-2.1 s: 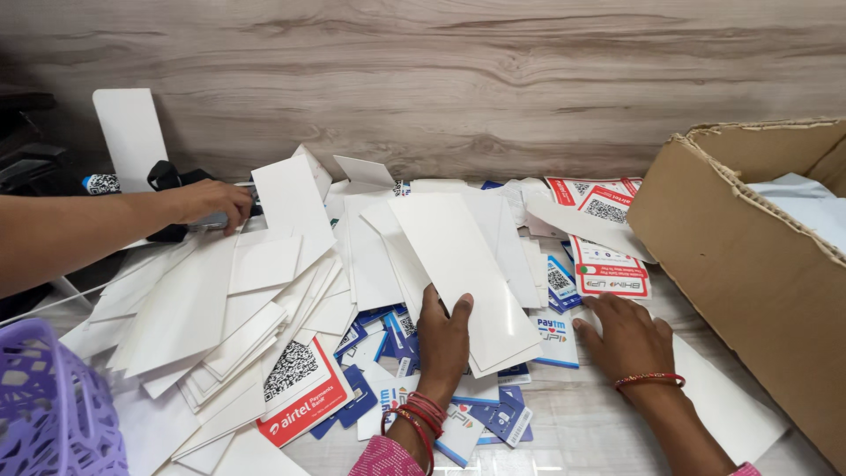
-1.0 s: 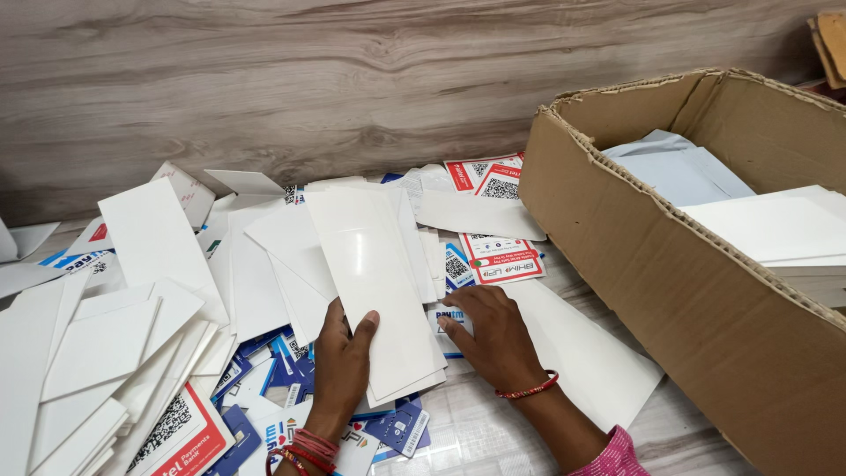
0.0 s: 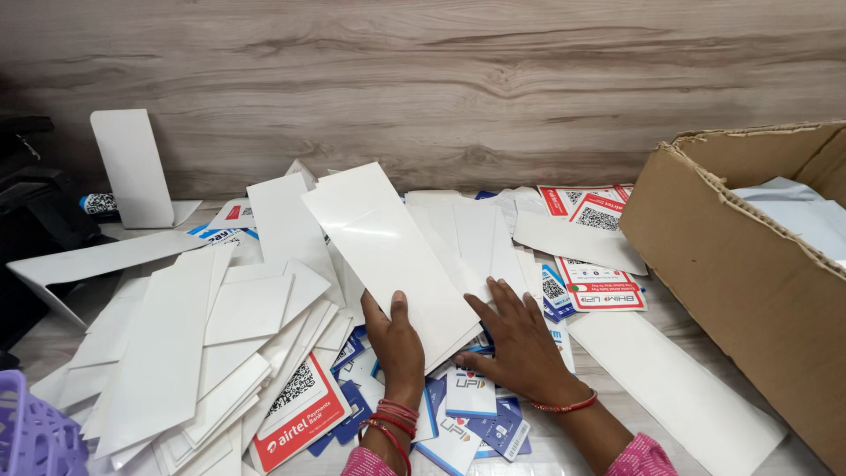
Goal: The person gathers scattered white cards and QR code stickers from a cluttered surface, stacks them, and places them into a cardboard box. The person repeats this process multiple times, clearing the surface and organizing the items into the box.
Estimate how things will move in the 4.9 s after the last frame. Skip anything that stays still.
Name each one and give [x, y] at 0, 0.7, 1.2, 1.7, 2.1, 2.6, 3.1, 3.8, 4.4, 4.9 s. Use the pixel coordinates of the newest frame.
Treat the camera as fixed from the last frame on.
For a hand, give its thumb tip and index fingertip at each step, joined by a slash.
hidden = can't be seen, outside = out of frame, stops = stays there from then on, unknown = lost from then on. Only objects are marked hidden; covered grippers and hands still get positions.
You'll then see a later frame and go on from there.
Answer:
first stack of white cards: [391, 264] [410, 274] [415, 277] [408, 271] [477, 241] [528, 234] [563, 236] [510, 234] outside outside
open cardboard box: [753, 271] [753, 271] [753, 271] [753, 271] [753, 271] [753, 271] [753, 271] [753, 271] [753, 271] outside
left hand: [397, 294]/[380, 276] [403, 294]/[401, 286] [405, 290]/[413, 294] [412, 287]/[402, 287] [491, 319]/[465, 288] [490, 318]/[468, 293] [492, 320]/[480, 303] [485, 307]/[478, 310] [803, 270]/[823, 288] outside
right hand: [458, 360]/[468, 294] [494, 325]/[509, 289] [557, 278]/[558, 305] [446, 372]/[448, 332] [508, 295]/[505, 299] [519, 294]/[513, 290] [513, 312]/[514, 294] [508, 348]/[549, 269] outside outside

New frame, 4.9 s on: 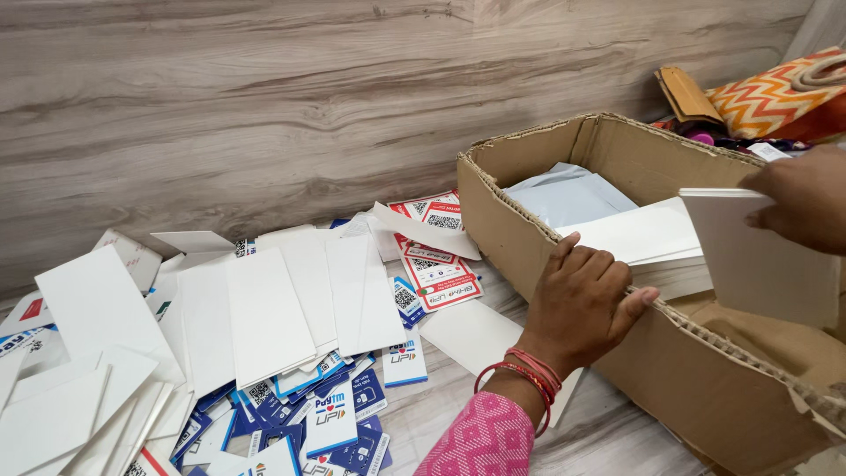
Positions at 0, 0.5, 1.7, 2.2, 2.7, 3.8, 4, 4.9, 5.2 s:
first stack of white cards: [767, 258] [675, 255] [712, 321] hidden hidden hidden hidden hidden hidden
second stack of white cards: [364, 291] [364, 291] [364, 291] [364, 291] [364, 291] [380, 286] [380, 287] [401, 262] [409, 267]
open cardboard box: [661, 284] [656, 280] [632, 268] [595, 247] [563, 253] stops
left hand: [657, 294]/[620, 289] [649, 294]/[616, 296] [641, 293]/[616, 298] [638, 299]/[614, 300] [549, 327]/[536, 304] [417, 326]/[396, 294] [432, 341]/[402, 291] [402, 306]/[395, 287] [444, 322]/[432, 317]
right hand: [762, 214]/[749, 186] [666, 249]/[664, 250] [566, 223]/[573, 203] [552, 255]/[542, 231] [501, 171]/[512, 148] [417, 315]/[420, 293] [417, 314]/[420, 293] [432, 276]/[406, 283] [435, 284]/[426, 290]

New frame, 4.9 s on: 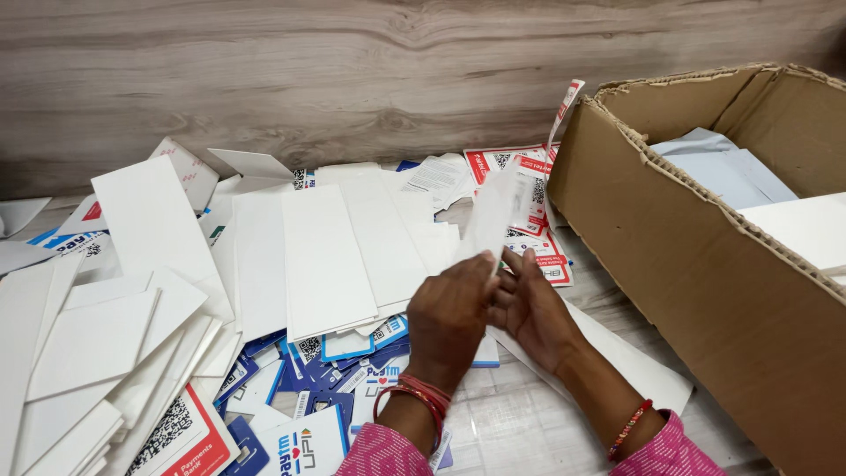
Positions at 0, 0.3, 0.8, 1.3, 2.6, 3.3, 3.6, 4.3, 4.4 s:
second stack of white cards: [489, 227] [497, 234] [491, 257] [489, 259] [487, 250] [483, 262] [491, 267] [483, 263] [481, 261]
creased white card: hidden hidden hidden hidden [359, 259] [357, 195] [433, 190] [479, 257] hidden
left hand: [491, 283]/[487, 259] [542, 311]/[526, 302] [385, 284]/[332, 249] [403, 293]/[386, 262] [437, 269]/[417, 228] [380, 248]/[361, 212] [388, 223]/[385, 187] [424, 304]/[410, 259] [418, 319]/[399, 264]
right hand: [526, 249]/[487, 251] [524, 259]/[508, 263] [509, 268]/[497, 264] [507, 269]/[494, 270] [496, 279]/[485, 271] [498, 277]/[487, 274] [505, 267]/[485, 271] [501, 272]/[485, 274] [501, 273]/[487, 275]

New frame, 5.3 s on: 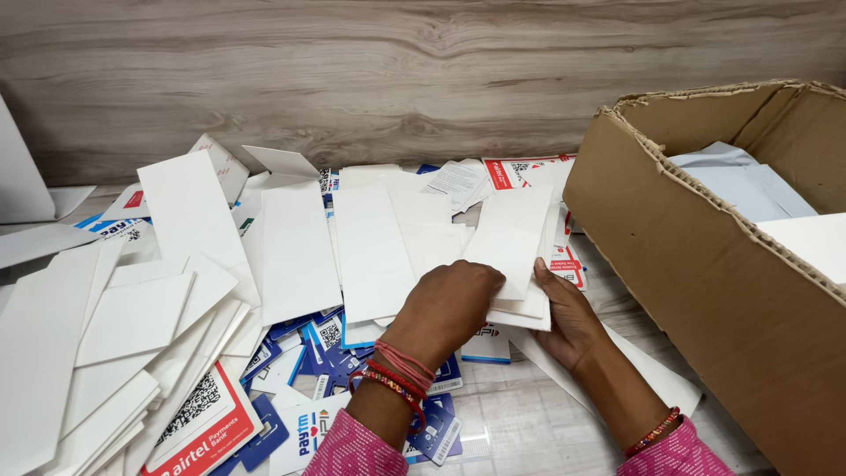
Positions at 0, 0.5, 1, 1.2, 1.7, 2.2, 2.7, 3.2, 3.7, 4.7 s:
second stack of white cards: [510, 255] [562, 182] [562, 203] [595, 208] [608, 227] [536, 193] [462, 241] hidden hidden hidden
left hand: [478, 299]/[494, 293] [468, 213]/[443, 190] [503, 265]/[495, 263] [502, 269]/[492, 267] [501, 267]/[489, 264] [487, 260]/[476, 260] [448, 252]/[458, 261] [660, 287]/[652, 264] outside/[823, 301] outside/[808, 309]
right hand: [540, 261]/[517, 265] [531, 273]/[516, 260] [530, 288]/[522, 269] [532, 283]/[522, 267] [528, 291]/[516, 282] [520, 297]/[513, 270] [506, 333]/[470, 274] unknown

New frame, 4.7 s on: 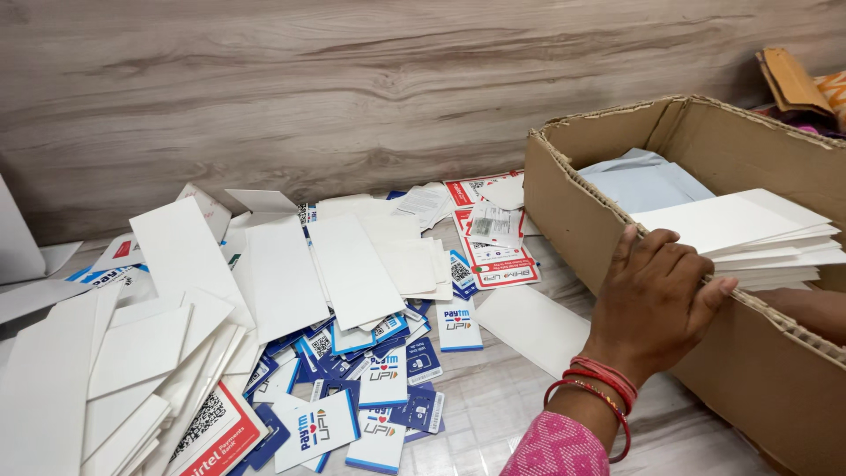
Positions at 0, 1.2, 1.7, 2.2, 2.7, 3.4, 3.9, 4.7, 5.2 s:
third stack of white cards: hidden hidden hidden hidden [369, 267] [405, 273] [406, 242] [445, 246] [423, 251]
left hand: [730, 284]/[698, 279] [671, 301]/[649, 251] [355, 273]/[321, 265] [363, 289]/[319, 266] [400, 311]/[380, 285] [382, 285]/[356, 260] [365, 277]/[367, 266] [413, 310]/[399, 293] [350, 284]/[348, 262]
right hand: [681, 301]/[685, 296] [708, 274]/[692, 249] [429, 316]/[427, 262] [414, 302]/[421, 275] [417, 305]/[430, 279] [401, 305]/[421, 263] [440, 270]/[440, 251] [499, 255]/[491, 246] [459, 264]/[456, 254]

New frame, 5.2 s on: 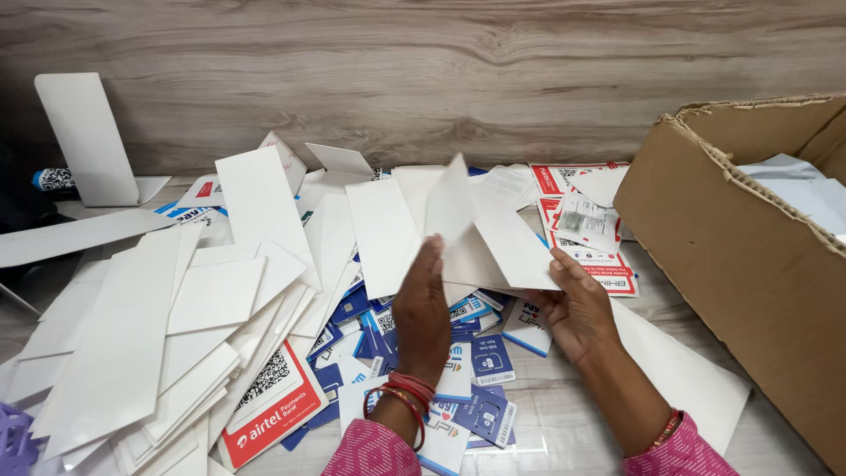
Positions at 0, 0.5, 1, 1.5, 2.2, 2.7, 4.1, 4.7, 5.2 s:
third stack of white cards: [513, 241] [506, 242] [555, 227] [546, 250] [538, 254] [532, 256] [489, 261] [578, 204] [509, 236]
long white card: [385, 238] [385, 238] [403, 228] [426, 230] [431, 233] [423, 230] [467, 237] [439, 200] [509, 236]
left hand: [440, 266]/[440, 242] [503, 302]/[513, 283] [472, 295]/[423, 260] [467, 301]/[450, 279] [468, 294]/[431, 266] [448, 269]/[438, 260] [477, 277]/[472, 284] [449, 266]/[426, 234] [466, 276]/[440, 230]
right hand: [554, 262]/[548, 249] [539, 267]/[531, 254] [546, 272]/[544, 260] [547, 272]/[541, 267] [546, 265]/[536, 269] [546, 267]/[535, 272] [512, 287]/[510, 310] [512, 293]/[515, 262] [492, 295]/[493, 272]

